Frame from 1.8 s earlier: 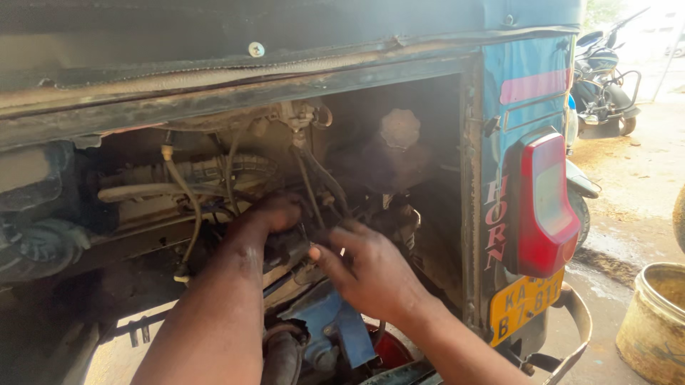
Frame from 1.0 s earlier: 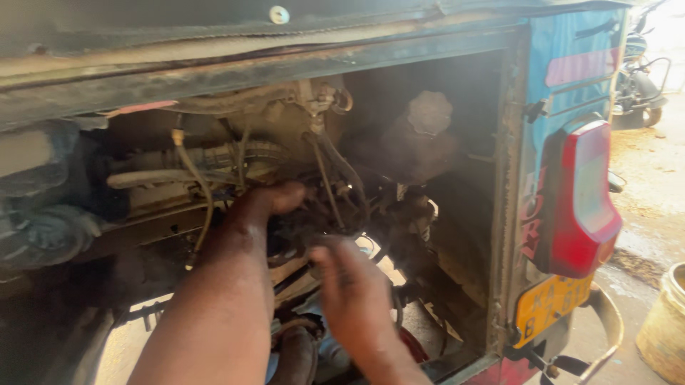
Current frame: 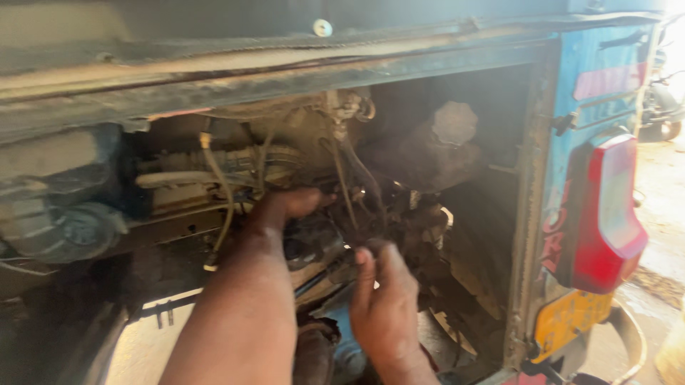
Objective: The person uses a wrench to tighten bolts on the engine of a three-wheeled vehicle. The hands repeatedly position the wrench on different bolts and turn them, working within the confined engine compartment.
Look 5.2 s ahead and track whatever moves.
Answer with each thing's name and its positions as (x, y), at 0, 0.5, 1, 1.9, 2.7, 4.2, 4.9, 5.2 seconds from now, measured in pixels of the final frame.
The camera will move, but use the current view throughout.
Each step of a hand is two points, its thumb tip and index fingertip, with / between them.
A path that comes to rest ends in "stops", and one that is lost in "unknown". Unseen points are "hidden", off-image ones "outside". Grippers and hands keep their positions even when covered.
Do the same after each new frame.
silver offset ring wrench: (345, 232) (388, 221) (392, 216) (343, 233) (395, 264) hidden hidden hidden
left hand: (335, 199)/(330, 206) (335, 216)/(335, 209) (344, 217)/(342, 201) (333, 211)/(338, 204) (332, 215)/(333, 204) (331, 199)/(327, 204) (335, 211)/(329, 201) (332, 206)/(325, 202)
right hand: (366, 252)/(364, 248) (430, 227)/(425, 218) (438, 217)/(428, 213) (333, 263)/(341, 254) (421, 193)/(409, 187) (342, 239)/(336, 225) stops

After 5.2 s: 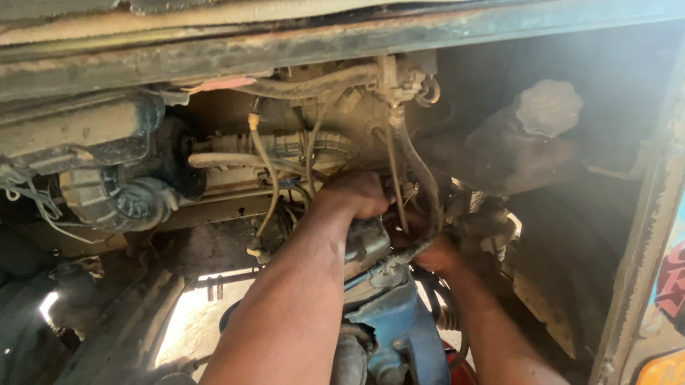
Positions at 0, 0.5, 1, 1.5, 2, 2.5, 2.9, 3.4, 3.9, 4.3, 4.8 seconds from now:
silver offset ring wrench: hidden hidden hidden hidden hidden outside (337, 328) (267, 298) (223, 343) (147, 365) (126, 381)
slim metal socket bit: hidden hidden (376, 199) (303, 256) (269, 268) hidden hidden hidden hidden hidden hidden
left hand: (384, 204)/(376, 198) (387, 196)/(371, 187) (380, 181)/(376, 172) (299, 241)/(293, 224) (279, 248)/(272, 234) (260, 244)/(261, 231) (268, 243)/(266, 233) (275, 249)/(268, 236) (268, 251)/(262, 234) (254, 236)/(275, 227) (260, 252)/(265, 238)
right hand: (388, 240)/(382, 225) (386, 235)/(380, 221) (389, 241)/(386, 224) (445, 267)/(451, 261) (437, 355)/(444, 335) outside/(414, 360) (458, 240)/(406, 249) (270, 294)/(291, 286) (188, 352)/(216, 324) outside/(124, 355) outside

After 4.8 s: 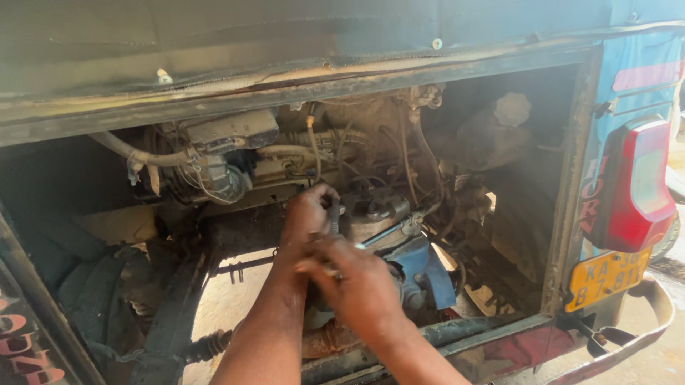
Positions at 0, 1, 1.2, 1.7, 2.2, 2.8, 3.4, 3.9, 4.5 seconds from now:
silver offset ring wrench: (334, 233) (379, 180) (350, 218) (304, 227) (347, 225) (379, 181) (379, 188) (330, 228) (385, 181)
right hand: (302, 263)/(311, 242) (409, 173)/(409, 168) (352, 233)/(352, 223) (276, 264)/(282, 249) (388, 221)/(370, 226) (410, 167)/(411, 162) (413, 181)/(412, 174) (328, 240)/(335, 220) (427, 164)/(426, 158)

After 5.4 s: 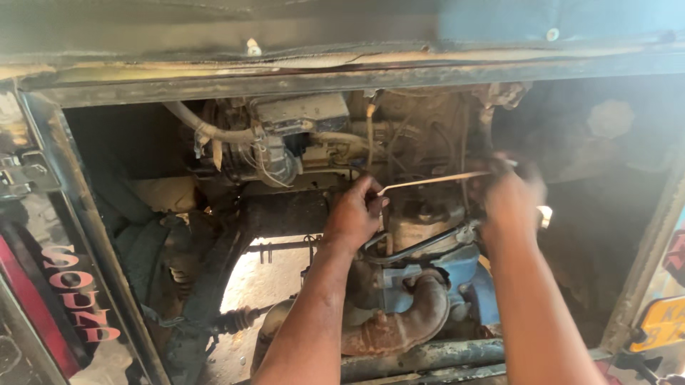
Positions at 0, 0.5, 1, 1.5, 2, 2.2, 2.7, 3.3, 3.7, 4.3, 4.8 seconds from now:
silver offset ring wrench: (444, 179) (350, 222) (431, 190) (392, 227) (435, 198) (437, 209) (374, 222) (425, 194) (403, 220) (441, 192) (426, 196)
left hand: (385, 200)/(379, 192) (385, 207)/(383, 202) (393, 207)/(386, 199) (386, 213)/(386, 197) (389, 212)/(385, 198) (379, 209)/(378, 194) (387, 220)/(387, 198) (394, 217)/(388, 201) (385, 213)/(384, 195) (387, 218)/(383, 202) (371, 203)/(370, 186)
right hand: (493, 168)/(486, 162) (301, 251)/(304, 227) (462, 170)/(462, 172) (367, 256)/(377, 247) (480, 189)/(480, 184) (480, 205)/(477, 202) (317, 301)/(319, 264) (471, 185)/(469, 174) (411, 257)/(425, 230) (492, 178)/(502, 171) (467, 185)/(470, 180)

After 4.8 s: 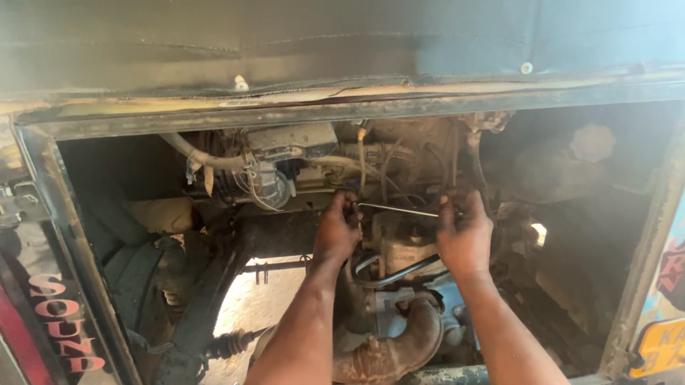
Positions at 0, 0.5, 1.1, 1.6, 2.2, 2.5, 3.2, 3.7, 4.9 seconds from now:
silver offset ring wrench: (409, 211) (360, 228) (419, 195) (363, 224) (337, 228) (394, 204) (408, 207) (415, 199) (416, 201)
right hand: (447, 199)/(450, 195) (363, 257)/(363, 246) (463, 187)/(459, 178) (331, 249)/(332, 237) (297, 259)/(297, 253) (410, 229)/(403, 210) (436, 209)/(435, 205) (468, 210)/(456, 189) (454, 195)/(453, 188)

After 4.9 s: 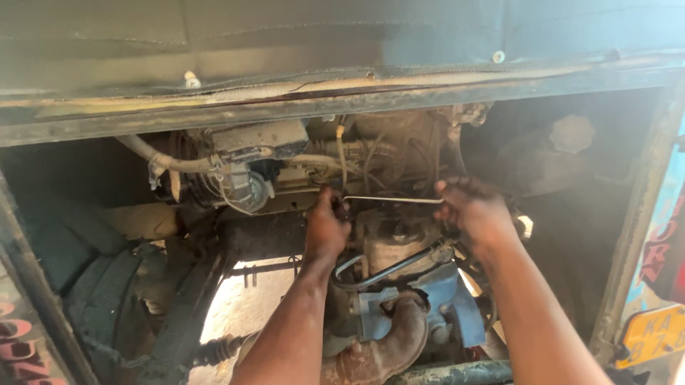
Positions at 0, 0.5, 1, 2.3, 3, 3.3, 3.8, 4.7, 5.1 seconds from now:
silver offset ring wrench: (401, 199) (393, 210) (516, 174) (533, 231) (565, 243) (493, 257) (484, 249) (473, 245) (478, 248)
slim metal socket bit: hidden hidden (428, 184) (453, 216) (449, 216) (451, 219) hidden hidden hidden
left hand: (347, 220)/(345, 198) (352, 206)/(351, 196) (424, 170)/(420, 158) (459, 218)/(452, 206) (443, 215)/(457, 201) (445, 209)/(458, 196) (460, 210)/(455, 198) (465, 207)/(441, 212) (465, 208)/(455, 210)
right hand: (440, 191)/(439, 184) (408, 225)/(404, 212) (593, 190)/(595, 175) (576, 241)/(556, 234) (580, 205)/(558, 209) (464, 223)/(460, 213) (461, 223)/(460, 218) (441, 226)/(433, 223) (450, 231)/(444, 225)

